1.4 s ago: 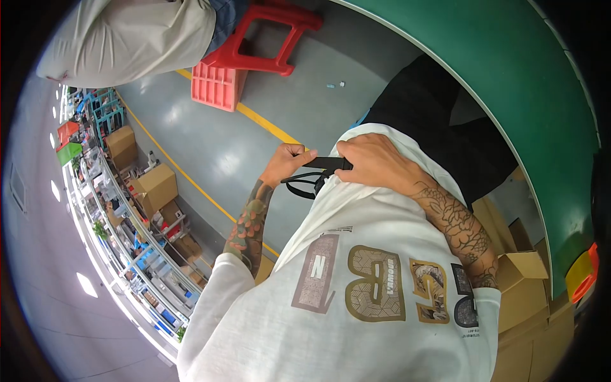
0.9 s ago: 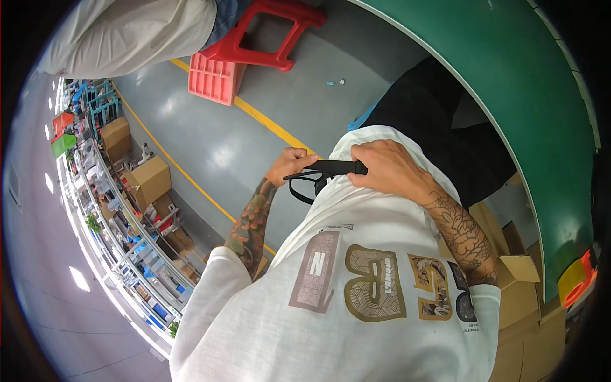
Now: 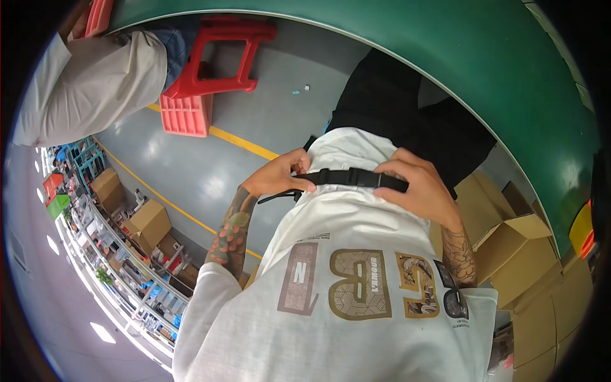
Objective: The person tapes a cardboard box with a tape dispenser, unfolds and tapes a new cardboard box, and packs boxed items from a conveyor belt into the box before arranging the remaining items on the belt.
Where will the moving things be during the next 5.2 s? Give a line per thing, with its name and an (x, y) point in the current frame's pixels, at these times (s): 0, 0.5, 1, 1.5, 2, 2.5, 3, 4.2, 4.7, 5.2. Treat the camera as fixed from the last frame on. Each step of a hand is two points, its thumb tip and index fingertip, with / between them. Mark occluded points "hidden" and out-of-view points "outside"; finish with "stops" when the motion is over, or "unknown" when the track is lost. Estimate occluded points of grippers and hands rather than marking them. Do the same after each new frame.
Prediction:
left hand: (312, 191)/(308, 176) (310, 191)/(307, 178) (337, 185)/(341, 161) (387, 183)/(390, 170) (372, 168)/(384, 154) (345, 134)/(346, 110) (305, 172)/(308, 167) (307, 159)/(299, 172) (310, 163)/(306, 168) (305, 161)/(305, 171)
right hand: (382, 191)/(382, 171) (380, 189)/(378, 163) (410, 204)/(407, 178) (416, 195)/(412, 181) (422, 185)/(418, 176) (442, 173)/(449, 165) (373, 184)/(376, 163) (317, 183)/(323, 165) (315, 186)/(322, 170) (315, 178)/(323, 161)

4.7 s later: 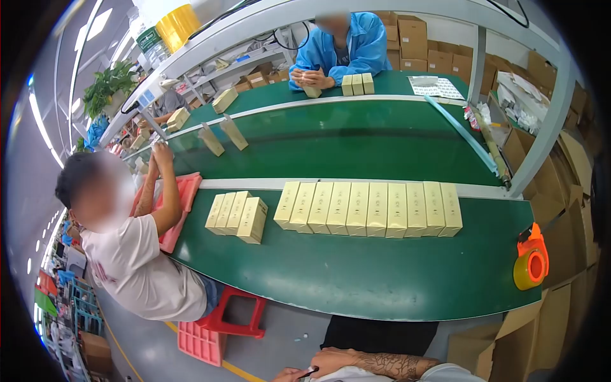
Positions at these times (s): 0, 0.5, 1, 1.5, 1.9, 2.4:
left hand: (310, 371)/(309, 377) (308, 375)/(309, 381) (278, 280)/(278, 270) (322, 207)/(311, 189) (324, 207)/(314, 189) (314, 198)/(287, 188)
right hand: (314, 378)/(318, 372) (314, 377)/(318, 369) (376, 344)/(366, 333) (415, 239)/(422, 200) (399, 240)/(403, 198) (419, 214)/(431, 183)

